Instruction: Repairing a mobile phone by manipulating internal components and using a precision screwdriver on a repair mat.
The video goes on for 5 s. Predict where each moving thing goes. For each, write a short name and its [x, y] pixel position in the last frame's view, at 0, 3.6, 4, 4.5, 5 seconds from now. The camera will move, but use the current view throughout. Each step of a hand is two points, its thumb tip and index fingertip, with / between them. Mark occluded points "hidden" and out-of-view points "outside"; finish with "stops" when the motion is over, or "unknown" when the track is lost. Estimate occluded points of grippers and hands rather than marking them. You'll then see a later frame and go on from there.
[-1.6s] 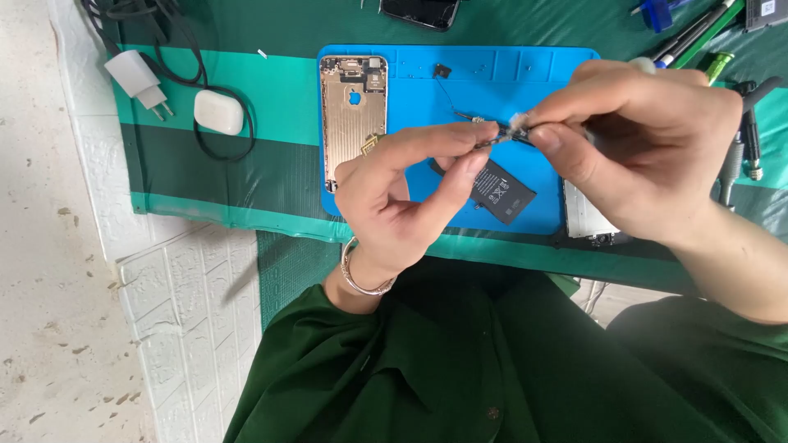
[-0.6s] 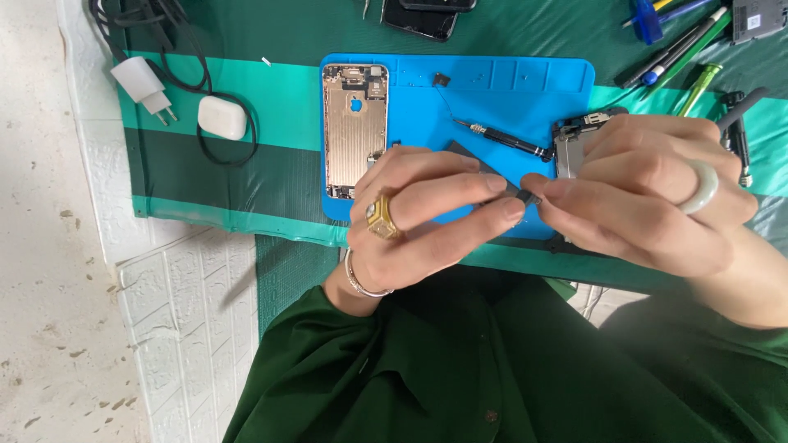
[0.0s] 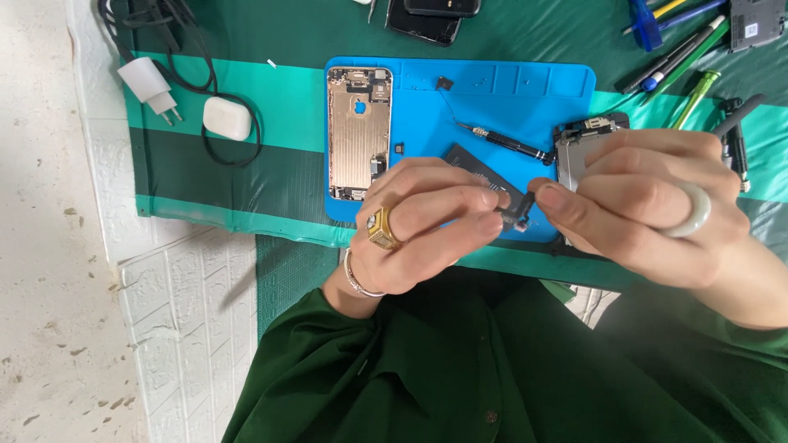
long flex cable with metal brackets: [518, 212] [488, 66] stops
left hand: [490, 213]/[494, 217] [465, 380]/[478, 407] [478, 420]/[497, 414] [478, 319]/[472, 354] [364, 137]/[384, 113]
right hand: [538, 204]/[550, 193] [520, 103]/[528, 94] [487, 114]/[484, 97] [442, 114]/[456, 107] [472, 99]/[468, 99]

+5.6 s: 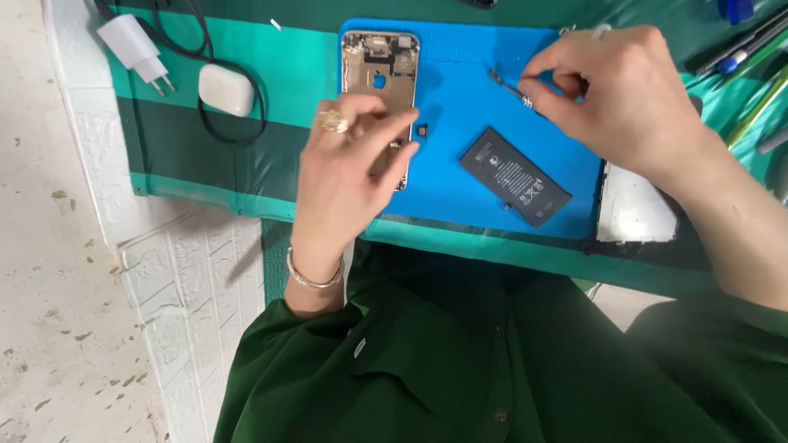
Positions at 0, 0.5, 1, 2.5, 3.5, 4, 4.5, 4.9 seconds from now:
phone display assembly: [637, 199] [637, 199] [637, 199] [701, 181] [708, 185] [581, 209] [574, 197] [574, 190]
black phone battery: [515, 176] [515, 176] [508, 167] [501, 168] [488, 169] [488, 169] [488, 169] [482, 162]
tiny square black component: [422, 130] [438, 130] [476, 122] hidden hidden hidden hidden hidden
left hand: [418, 145]/[412, 118] [439, 128]/[431, 126] [467, 112]/[463, 103] [505, 184]/[518, 160] [419, 133]/[427, 118] [456, 194]/[450, 176] [475, 85]/[472, 84] [480, 252]/[509, 184]
right hand: [525, 91]/[529, 71] [563, 143]/[571, 114] [519, 211]/[531, 203] [615, 217]/[755, 161] [633, 223]/[771, 168] [569, 254]/[621, 185] [555, 238]/[617, 189] [560, 227]/[611, 171]

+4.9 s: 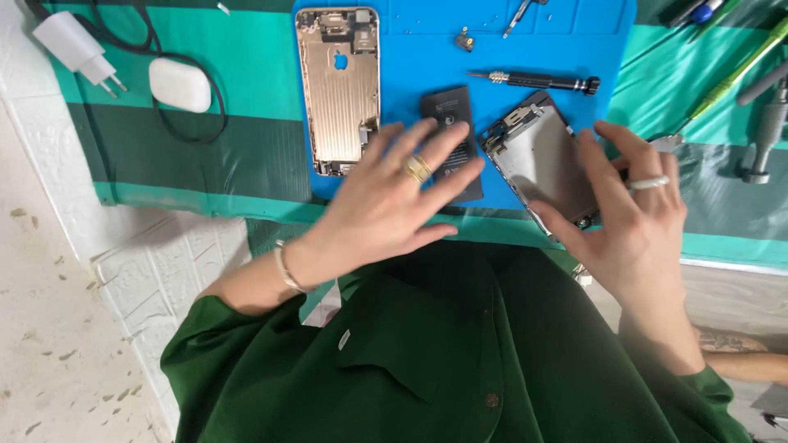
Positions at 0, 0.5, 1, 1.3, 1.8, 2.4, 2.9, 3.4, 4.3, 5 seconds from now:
gold phone rear housing: [341, 91] [341, 91] [341, 91] [341, 91] [339, 94] [279, 98] [334, 90] [285, 50] [316, 59] [354, 84]
phone display assembly: [542, 160] [558, 164] [582, 169] [582, 169] [548, 158] [580, 148] [541, 147] [541, 147] [561, 157] [557, 156]
black phone battery: [451, 138] [451, 146] [441, 148] [438, 146] [430, 149] stops
black and silver precision screwdriver: [537, 81] [537, 81] [537, 81] [537, 81] [537, 81] [537, 81] [519, 58] [641, 27] [654, 24] [654, 24]
flat black tool with metal tip: [666, 144] [666, 144] [659, 191] [723, 180] [720, 168] stops
left hand: [455, 232]/[477, 159] [460, 215]/[465, 171] [443, 218]/[459, 197] [437, 218]/[443, 203] [379, 157]/[313, 99] [271, 173]/[228, 116] [374, 155]/[316, 102] [284, 127]/[246, 71] [292, 128]/[290, 69] [394, 150]/[353, 80]
right hand: [533, 200]/[581, 136] [550, 220]/[594, 164] [666, 198]/[671, 174] [750, 205]/[764, 176] [544, 207]/[603, 131] [579, 197]/[626, 124] [546, 71]/[546, 32] [673, 48]/[680, 22] [581, 84]/[594, 63] [619, 96]/[633, 64]

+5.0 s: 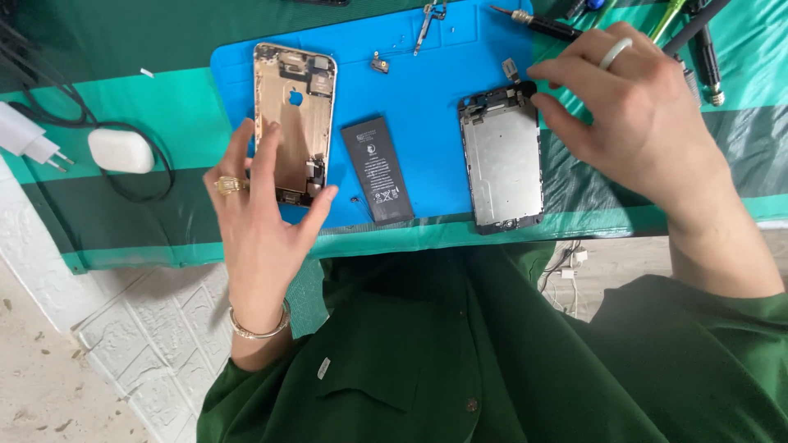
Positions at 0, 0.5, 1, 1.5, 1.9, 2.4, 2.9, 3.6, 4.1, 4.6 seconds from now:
small silver metal bracket: [510, 69] [520, 73] [524, 66] [553, 66] [581, 65] [585, 121] [540, 57] stops
left hand: [334, 184]/[278, 129] [488, 141]/[484, 94] [495, 94]/[480, 93] [493, 97]/[483, 90] [491, 94]/[483, 90] [504, 101]/[491, 84] [504, 89]/[491, 85] [504, 87]/[488, 83] stops
right hand: [537, 97]/[542, 66] [524, 87]/[538, 75] [527, 67]/[547, 75] [526, 60]/[536, 54] [596, 81]/[597, 73] [583, 113]/[617, 124] [552, 60]/[558, 46] [537, 87]/[543, 75] [521, 91]/[532, 91] [512, 111]/[515, 92]

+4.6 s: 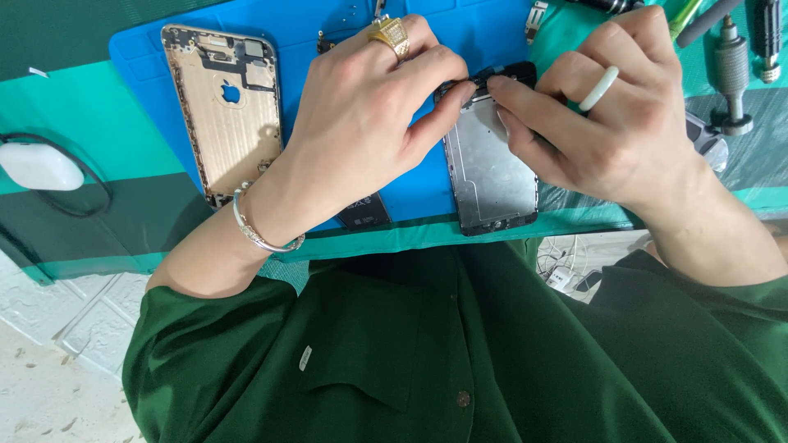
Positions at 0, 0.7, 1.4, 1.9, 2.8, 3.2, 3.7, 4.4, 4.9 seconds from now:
phone display assembly: [489, 153] [494, 150] [495, 147] [497, 145] [492, 139] [496, 141] [502, 142] stops
left hand: [471, 82]/[454, 76] [466, 107]/[456, 89] [475, 98]/[464, 91] [479, 111]/[471, 88] [482, 121]/[476, 86] [484, 113]/[484, 84] [485, 95]/[484, 65] [488, 97]/[488, 68] [453, 89]/[494, 80]
right hand: [493, 108]/[498, 81] [502, 95]/[503, 91] [523, 103]/[530, 78] [498, 104]/[506, 85] [526, 101]/[519, 83] [525, 109]/[514, 80] [546, 89]/[524, 71] [536, 100]/[521, 82] [536, 98]/[525, 80]

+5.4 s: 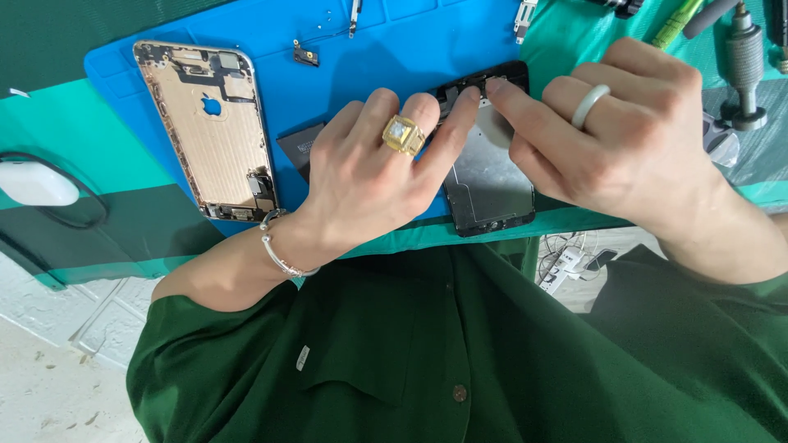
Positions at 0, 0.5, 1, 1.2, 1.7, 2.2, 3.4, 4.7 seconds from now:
phone display assembly: [489, 153] [484, 152] [483, 153] [482, 154] [487, 156] [480, 161] [479, 167] [479, 167]
left hand: [433, 114]/[470, 93] [445, 96]/[441, 78] [433, 94]/[429, 91] [443, 117]/[459, 97] [451, 129]/[468, 103] [461, 294]/[490, 281] outside [312, 253]/[358, 247]
right hand: [497, 123]/[498, 84] [500, 131]/[496, 86] [508, 117]/[492, 92] [507, 119]/[492, 89] [512, 120]/[494, 92] [503, 125]/[480, 106] [552, 134]/[520, 118] [548, 75]/[554, 55]

